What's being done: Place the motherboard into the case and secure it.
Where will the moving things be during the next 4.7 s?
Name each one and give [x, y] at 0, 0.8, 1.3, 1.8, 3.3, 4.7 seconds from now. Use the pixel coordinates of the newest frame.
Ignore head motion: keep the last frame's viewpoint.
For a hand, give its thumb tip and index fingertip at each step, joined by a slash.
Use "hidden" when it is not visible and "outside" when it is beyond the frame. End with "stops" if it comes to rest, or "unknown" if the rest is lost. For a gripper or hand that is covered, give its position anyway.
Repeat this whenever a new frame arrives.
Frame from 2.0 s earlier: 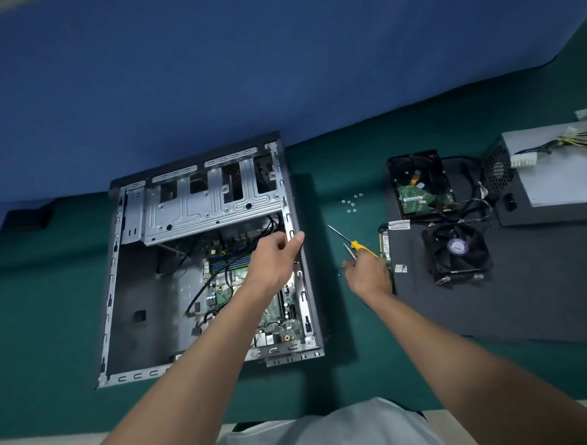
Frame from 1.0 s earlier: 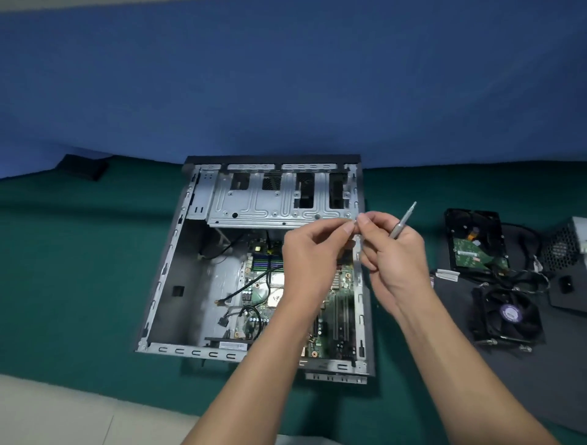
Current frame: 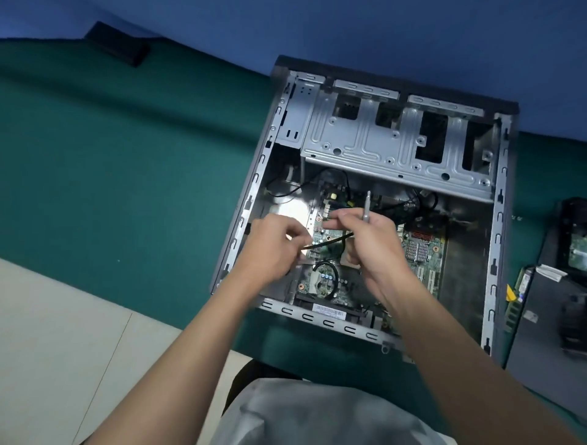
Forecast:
slim silver screwdriver: [367, 209] [396, 237] [408, 239] [408, 241] [318, 263] hidden
left hand: [309, 238]/[311, 244] [299, 278]/[300, 271] [297, 273]/[296, 276] [299, 270]/[298, 270] [299, 275]/[303, 268] [268, 240]/[277, 224]
right hand: [340, 216]/[329, 214] [368, 242]/[361, 242] [379, 242]/[372, 243] [379, 245]/[372, 247] [312, 268]/[318, 258] [301, 256]/[317, 273]

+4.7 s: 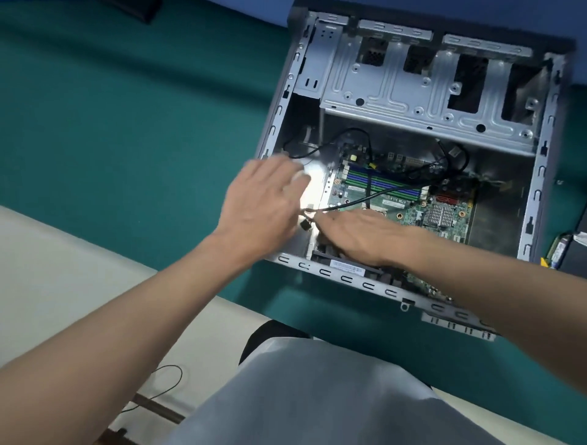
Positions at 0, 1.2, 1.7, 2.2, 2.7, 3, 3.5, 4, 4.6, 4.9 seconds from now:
left hand: [284, 196]/[294, 180] [283, 185]/[277, 184] [281, 188]/[275, 186] [283, 188]/[277, 185] [284, 188]/[277, 185] [284, 187]/[277, 184] [283, 186]/[277, 183] [285, 187]/[279, 180] [283, 199]/[280, 178] [395, 217]/[388, 199]
right hand: [318, 215]/[334, 233] [305, 224]/[319, 223] [307, 228]/[316, 224] [306, 230]/[314, 228] [303, 223]/[313, 223] [307, 228]/[311, 222] [314, 230]/[327, 235] [307, 227]/[322, 235] [337, 215]/[341, 221] [518, 183]/[509, 200]

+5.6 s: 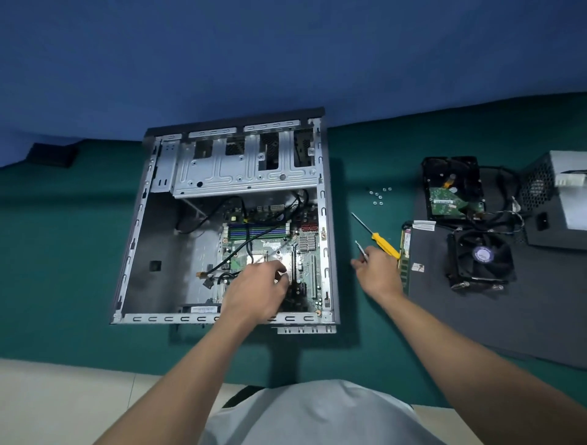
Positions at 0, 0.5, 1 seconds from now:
slim silver screwdriver: [363, 252] [367, 243] [345, 199]
left hand: [286, 271]/[284, 269] [286, 272]/[287, 264] [311, 209]/[312, 198]
right hand: [355, 260]/[362, 265] [355, 255]/[353, 255] [312, 207]/[314, 203]

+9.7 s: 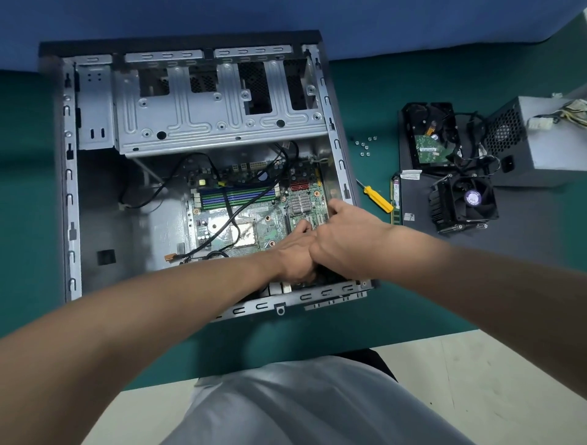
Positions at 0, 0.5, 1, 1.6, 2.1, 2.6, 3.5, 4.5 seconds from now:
left hand: [316, 260]/[328, 261] [313, 265]/[326, 259] [313, 270]/[323, 264] [314, 262]/[319, 261] [321, 260]/[323, 261] [332, 259]/[317, 260] [338, 261]/[319, 265] [338, 255]/[319, 260]

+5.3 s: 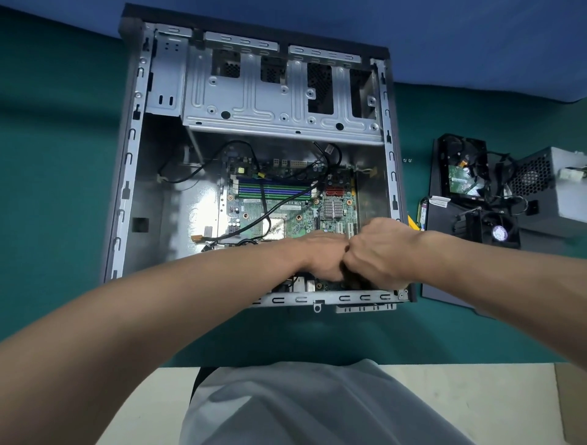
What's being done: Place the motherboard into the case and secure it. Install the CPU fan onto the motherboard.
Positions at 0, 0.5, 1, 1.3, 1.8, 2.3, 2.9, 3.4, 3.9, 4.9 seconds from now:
slim silver screwdriver: hidden hidden hidden hidden hidden hidden hidden hidden [398, 164] [395, 251]
left hand: [353, 270]/[338, 268] [362, 274]/[342, 269] [356, 264]/[343, 266] [351, 259]/[342, 265] [357, 266]/[344, 267] [360, 265]/[345, 269] [352, 266]/[339, 272] [307, 240]/[310, 232] [262, 226]/[256, 226] [451, 182]/[420, 151]
right hand: [360, 261]/[374, 265] [357, 262]/[373, 266] [354, 264]/[363, 266] [350, 255]/[363, 263] [347, 258]/[357, 266] [357, 271]/[358, 272] [349, 272]/[356, 271] [365, 271]/[365, 269] [412, 176]/[411, 199] [419, 246]/[420, 244]

